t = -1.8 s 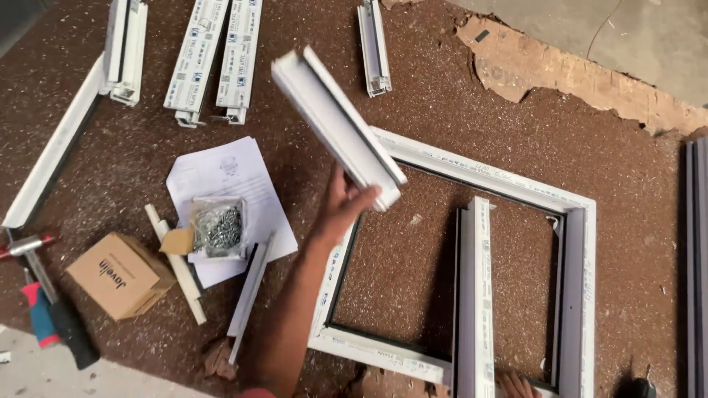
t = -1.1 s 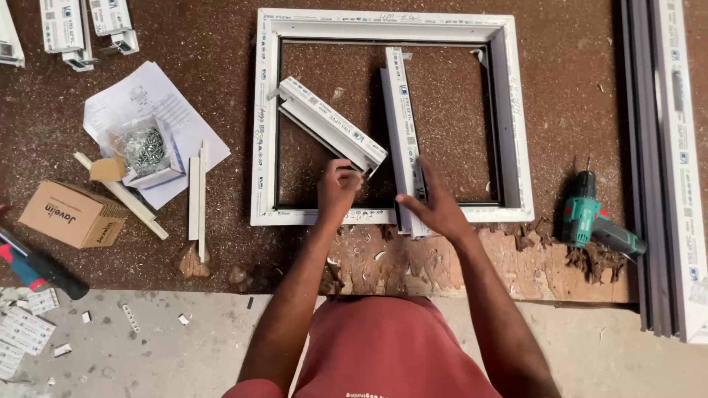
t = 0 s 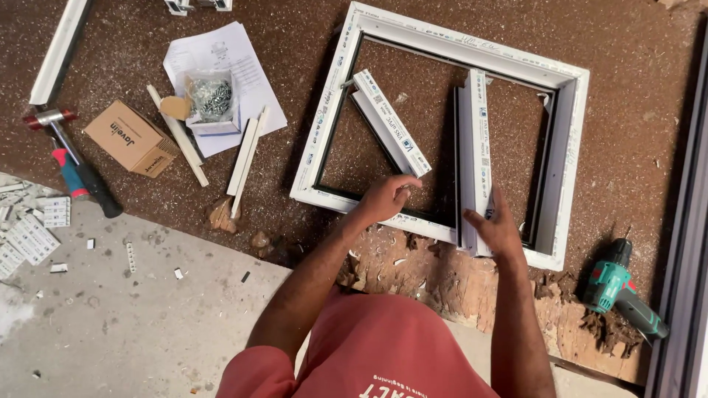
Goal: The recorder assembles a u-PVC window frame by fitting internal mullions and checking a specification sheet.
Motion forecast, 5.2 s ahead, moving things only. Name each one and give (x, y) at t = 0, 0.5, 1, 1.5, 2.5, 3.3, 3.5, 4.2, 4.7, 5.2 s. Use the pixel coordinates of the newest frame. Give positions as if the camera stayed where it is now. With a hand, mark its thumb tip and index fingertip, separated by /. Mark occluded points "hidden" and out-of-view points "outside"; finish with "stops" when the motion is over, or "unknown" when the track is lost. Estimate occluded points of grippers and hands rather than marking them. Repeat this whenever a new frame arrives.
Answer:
short white uPVC mullion: (389, 124) (389, 124) (389, 124) (391, 120) (406, 81) (413, 76) (411, 79) (405, 92) (401, 97) (402, 99)
long white uPVC mullion: (476, 161) (475, 160) (456, 148) (458, 146) (461, 151) (470, 149) (472, 153) (472, 154) (479, 150) (471, 152)
left hand: (409, 195)/(421, 184) (425, 233)/(426, 216) (402, 240)/(404, 215) (402, 168)/(421, 155) (431, 99)/(452, 85) (437, 143)/(440, 123) (430, 94)/(442, 76) (418, 107)/(438, 90) (416, 115)/(436, 100) (418, 117)/(438, 99)
right hand: (462, 214)/(496, 181) (462, 210)/(494, 175) (438, 196)/(474, 162) (438, 193)/(473, 158) (442, 192)/(476, 163) (454, 195)/(488, 160) (458, 196)/(490, 163) (456, 193)/(489, 163) (459, 194)/(494, 165) (454, 193)/(488, 161)

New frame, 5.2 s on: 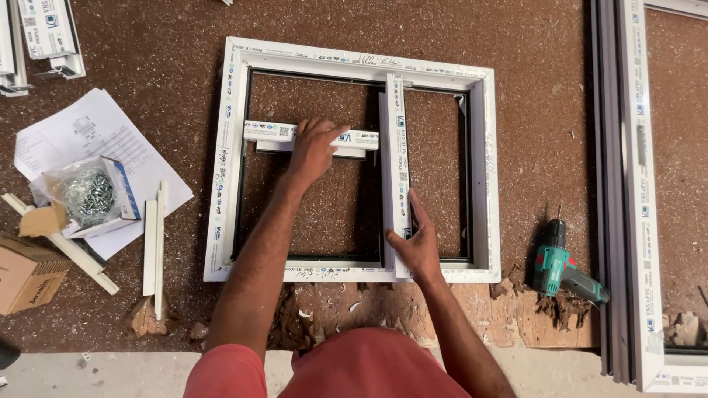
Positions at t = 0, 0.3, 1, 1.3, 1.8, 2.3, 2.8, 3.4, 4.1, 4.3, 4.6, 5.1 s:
open box of screws with plastic bag: (95, 197) (95, 197) (95, 197) (95, 197) (95, 197) (92, 192) (43, 176) outside outside stops
stapled specification sheets: (105, 169) (105, 169) (105, 169) (105, 169) (105, 169) (105, 169) (105, 169) (105, 169) (44, 147) (71, 168) (241, 267) (255, 252)
left hand: (335, 151)/(349, 129) (346, 174)/(347, 143) (311, 139)/(323, 122) (342, 185)/(346, 160) (188, 221)/(177, 210) (68, 205)/(59, 203) (5, 195)/(10, 191) outside (16, 160)/(6, 151) (31, 214)/(22, 202) (172, 271)/(176, 259) (202, 267)/(204, 254)
right hand: (387, 234)/(413, 192) (385, 233)/(413, 189) (385, 233)/(414, 189) (384, 234)/(413, 190) (418, 230)/(434, 202) (427, 234)/(437, 226) (430, 233)/(432, 230) (429, 227)/(430, 225) (407, 239)/(405, 225) (327, 243)/(335, 214) (300, 274)/(299, 250) (299, 292)/(313, 283)

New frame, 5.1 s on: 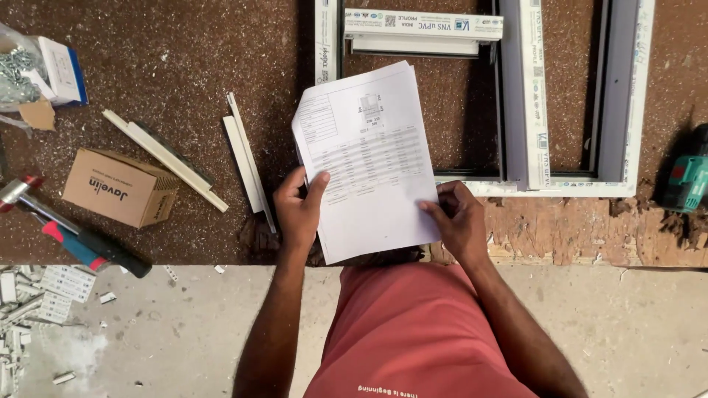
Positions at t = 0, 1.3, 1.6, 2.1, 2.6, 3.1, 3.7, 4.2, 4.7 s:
stapled specification sheets: (368, 164) (368, 167) (370, 167) (364, 174) (365, 176) (347, 167) (342, 167) (363, 165) (365, 170)
left hand: (326, 176)/(323, 164) (321, 175)/(322, 167) (316, 176)/(320, 165) (328, 184)/(327, 171) (330, 185)/(325, 167) (277, 187)/(298, 174) (274, 189)/(296, 182) (278, 183)/(295, 164) (328, 179)/(321, 166)
right hand: (421, 204)/(434, 194) (430, 200)/(437, 193) (434, 198)/(435, 200) (404, 208)/(404, 201) (381, 226)/(376, 204) (331, 259)/(298, 227) (320, 258)/(292, 231) (329, 252)/(309, 211) (350, 249)/(330, 225)

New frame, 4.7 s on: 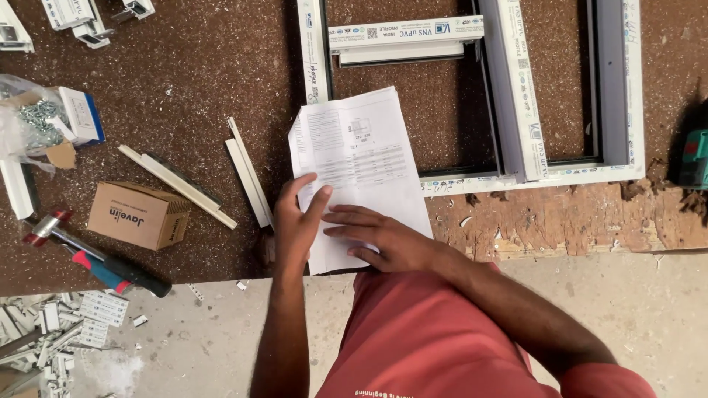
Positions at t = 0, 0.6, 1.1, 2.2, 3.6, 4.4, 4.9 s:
stapled specification sheets: (361, 177) (350, 181) (338, 185) (336, 188) (317, 186) (324, 188) (324, 189)
left hand: (325, 189)/(318, 178) (311, 193)/(314, 188) (258, 205)/(279, 186) (254, 212)/(273, 192) (229, 210)/(237, 202) (234, 212)/(241, 204) (240, 211)/(244, 204)
right hand: (351, 255)/(329, 233) (362, 232)/(346, 209) (397, 185)/(417, 143) (415, 169)/(425, 172) (404, 178)/(426, 141) (422, 167)/(430, 170) (423, 166)/(433, 174)

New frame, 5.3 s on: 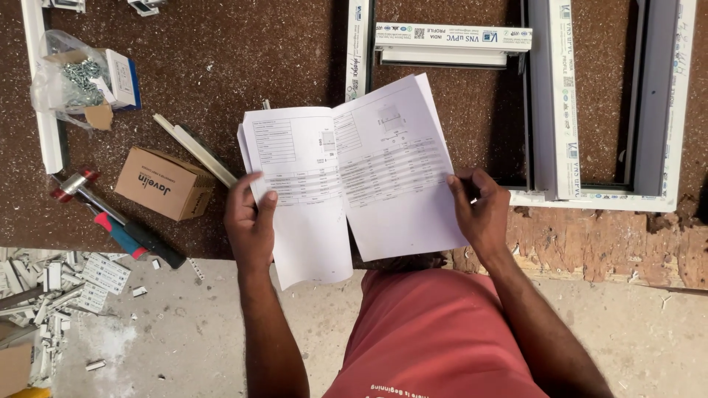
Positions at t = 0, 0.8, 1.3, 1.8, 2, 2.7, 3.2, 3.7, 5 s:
stapled specification sheets: (352, 180) (373, 158) (366, 155) (332, 183) (338, 183) (337, 183) (372, 184) (447, 218) (459, 214)
left hand: (274, 192)/(256, 171) (332, 201)/(331, 193) (314, 217)/(313, 199) (249, 210)/(255, 200) (239, 210)/(249, 202) (244, 213)/(249, 207) (241, 196)/(224, 168) (364, 186)/(312, 175) (342, 173)/(341, 183)
right hand: (448, 178)/(451, 183) (353, 256)/(342, 229) (347, 279)/(327, 239) (428, 158)/(430, 152) (439, 165)/(438, 162) (443, 167)/(443, 165) (506, 165)/(496, 157) (538, 184)/(504, 169) (533, 179)/(515, 173)

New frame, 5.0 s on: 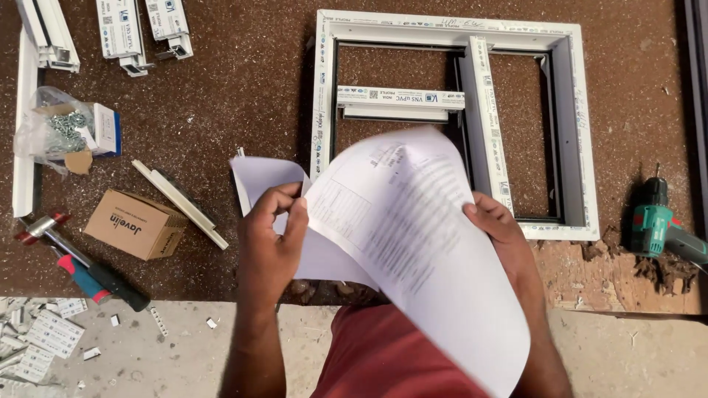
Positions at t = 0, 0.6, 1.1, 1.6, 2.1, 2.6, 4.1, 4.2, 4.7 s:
stapled specification sheets: (404, 238) (357, 238) (363, 238) (357, 228) (358, 232) (366, 224) (361, 219) (348, 215) (326, 210)
left hand: (301, 204)/(300, 212) (311, 216)/(299, 226) (298, 207)/(306, 188) (308, 213)/(319, 207) (311, 217)/(320, 210) (326, 251)/(330, 240) (318, 250)/(320, 239) (309, 248)/(310, 237) (293, 244)/(290, 234)
right hand: (464, 207)/(451, 203) (395, 226)/(397, 143) (398, 221)/(389, 215) (399, 223)/(390, 215) (398, 225)/(388, 220) (408, 219)/(399, 209) (414, 220)/(419, 198) (416, 219)/(425, 194) (413, 220)/(423, 191)

